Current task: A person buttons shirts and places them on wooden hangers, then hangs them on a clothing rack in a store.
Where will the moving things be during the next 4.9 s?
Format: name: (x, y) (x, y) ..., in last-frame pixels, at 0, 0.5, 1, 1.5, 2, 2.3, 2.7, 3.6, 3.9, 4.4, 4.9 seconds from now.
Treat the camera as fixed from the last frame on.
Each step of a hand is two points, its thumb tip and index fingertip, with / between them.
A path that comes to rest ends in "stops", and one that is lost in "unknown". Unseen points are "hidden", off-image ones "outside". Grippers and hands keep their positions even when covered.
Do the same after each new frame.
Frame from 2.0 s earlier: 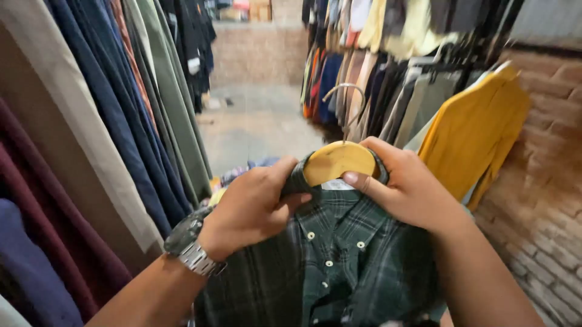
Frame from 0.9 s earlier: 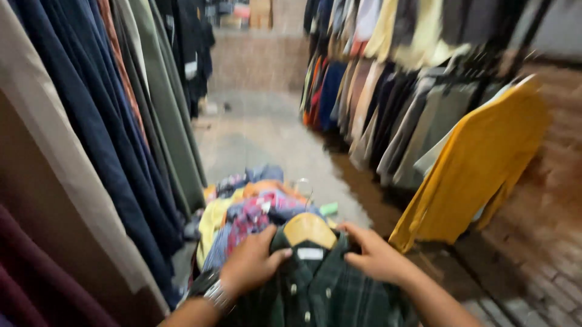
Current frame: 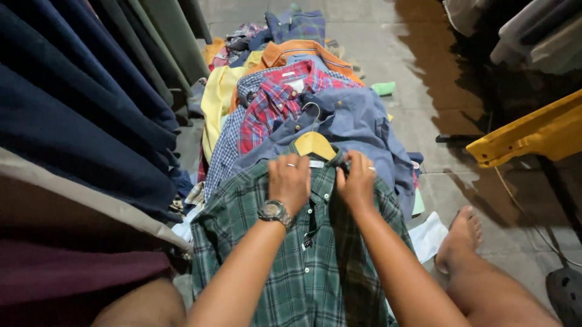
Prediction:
green plaid shirt: (305, 250) (309, 258) (312, 260) (315, 260) (316, 261) (311, 268) (319, 266) (319, 265) (318, 265) (317, 264) (313, 262)
left hand: (309, 171)/(304, 164) (305, 202)/(302, 201) (301, 212)/(303, 206) (311, 210)/(309, 208) (316, 209)/(314, 209) (328, 219)/(326, 216) (334, 219)/(332, 216) (326, 216)/(327, 215) (321, 214)/(323, 212) (323, 211)/(323, 211) (317, 203)/(319, 202)
right hand: (340, 171)/(346, 159) (334, 204)/(336, 197) (317, 228)/(326, 215) (325, 211)/(325, 208) (325, 212)/(331, 217) (336, 218)/(341, 220) (337, 218)/(338, 219) (331, 223)/(332, 221) (332, 216)/(333, 217) (331, 215)/(330, 216) (321, 228)/(326, 209)

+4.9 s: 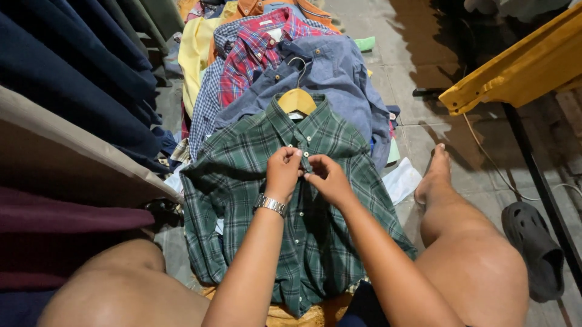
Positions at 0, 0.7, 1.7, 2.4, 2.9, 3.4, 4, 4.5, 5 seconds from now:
green plaid shirt: (297, 207) (299, 210) (300, 210) (301, 211) (304, 210) (306, 214) stops
left hand: (299, 152)/(301, 152) (310, 184)/(306, 175) (310, 177)/(309, 176) (307, 181)/(309, 177) (305, 179)/(306, 175) (309, 180)/(307, 177) (309, 182)/(319, 169) (314, 184)/(319, 171) (313, 179)/(313, 176)
right hand: (304, 176)/(308, 158) (317, 171)/(314, 163) (315, 186)/(315, 179) (315, 182)/(317, 182) (313, 184)/(317, 182) (312, 187)/(313, 181) (314, 181)/(315, 174) (324, 178)/(322, 175) (321, 176)/(317, 174)

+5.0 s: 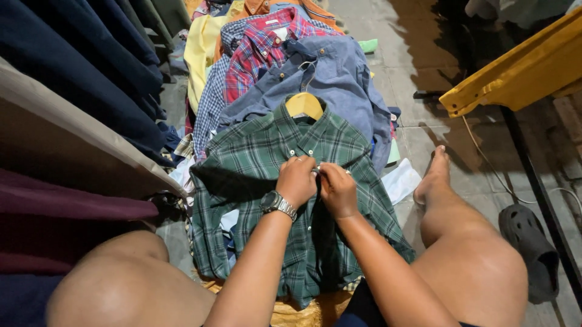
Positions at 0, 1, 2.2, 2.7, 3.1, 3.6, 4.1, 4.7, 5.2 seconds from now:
green plaid shirt: (305, 211) (297, 197) (294, 210) (294, 211) (295, 209) (299, 214) (301, 212) (304, 217) (310, 163)
wooden hanger: (304, 104) (304, 104) (306, 147) (307, 147) (310, 145) hidden hidden (297, 153) (304, 45)
left hand: (314, 175)/(314, 171) (290, 134)/(297, 124) (291, 143)/(289, 141) (290, 154)/(288, 146) (288, 158)/(299, 149) (294, 154)/(301, 144) (302, 144)/(305, 143) (291, 159)/(287, 154) (291, 50)/(284, 43)
right hand: (322, 172)/(319, 169) (305, 158)/(298, 130) (310, 162)/(310, 157) (314, 163)/(312, 157) (311, 162)/(308, 156) (317, 144)/(322, 131) (320, 171)/(329, 145) (332, 169)/(331, 157) (324, 157)/(334, 140)

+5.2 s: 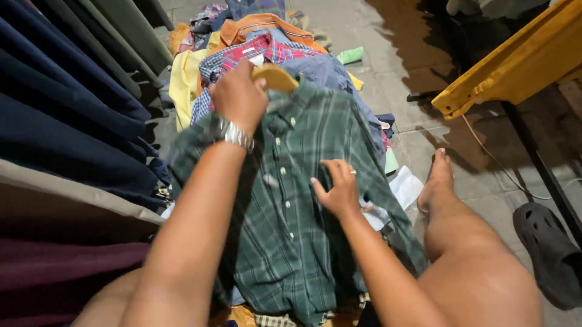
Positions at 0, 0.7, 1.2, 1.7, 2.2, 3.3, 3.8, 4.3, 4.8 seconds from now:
green plaid shirt: (296, 191) (291, 181) (287, 180) (288, 180) (292, 187) (295, 186) (384, 175) outside outside
wooden hanger: (273, 77) (262, 80) (262, 80) (262, 80) (262, 80) (294, 56) hidden hidden hidden
left hand: (261, 82)/(254, 76) (264, 128)/(251, 104) (261, 254)/(232, 216) (236, 255)/(224, 217) (279, 140)/(275, 122) (318, 71)/(297, 61) unknown
right hand: (313, 180)/(321, 162) (295, 202)/(300, 192) (315, 228)/(322, 210) (360, 216)/(362, 205) (337, 129)/(336, 116) (352, 125)/(355, 99) outside outside unknown

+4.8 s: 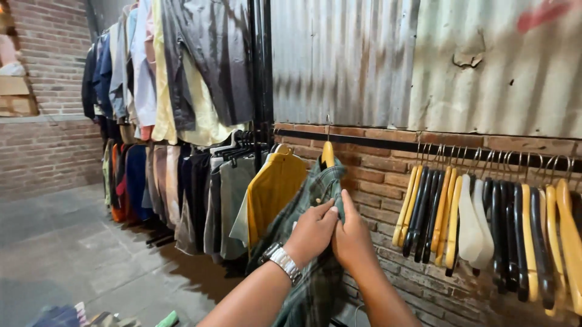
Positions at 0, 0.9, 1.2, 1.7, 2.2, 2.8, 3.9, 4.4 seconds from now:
green plaid shirt: (305, 250) (316, 247) (286, 237) (266, 286) stops
wooden hanger: (327, 154) (297, 152) (281, 149) (283, 150) hidden hidden hidden hidden
left hand: (334, 208)/(334, 201) (294, 207)/(292, 203) (260, 214)/(261, 208) (219, 276)/(221, 268) outside outside outside outside
right hand: (335, 210)/(345, 190) (288, 184)/(296, 170) (263, 185)/(274, 172) (247, 256)/(243, 236) outside outside outside outside

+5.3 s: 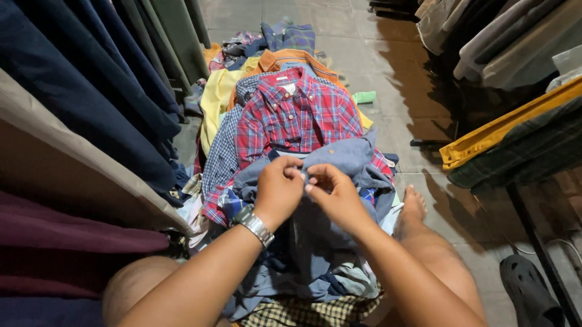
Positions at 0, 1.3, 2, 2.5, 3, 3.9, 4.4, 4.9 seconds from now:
blue button-up shirt: (316, 209) (312, 201) (309, 205) (308, 201) (303, 202) (308, 205) (305, 202) (305, 200)
left hand: (295, 173)/(302, 164) (302, 178)/(301, 177) (307, 184)/(305, 182) (283, 151)/(283, 151) (301, 181)/(297, 175) (304, 181)/(304, 181) (299, 177)/(299, 175) (286, 155)/(284, 156)
right hand: (308, 188)/(309, 172) (314, 180)/(314, 176) (310, 183)/(313, 183) (303, 199)/(305, 184) (313, 182)/(314, 179) (312, 183)/(313, 182) (312, 186)/(305, 178) (308, 193)/(308, 183)

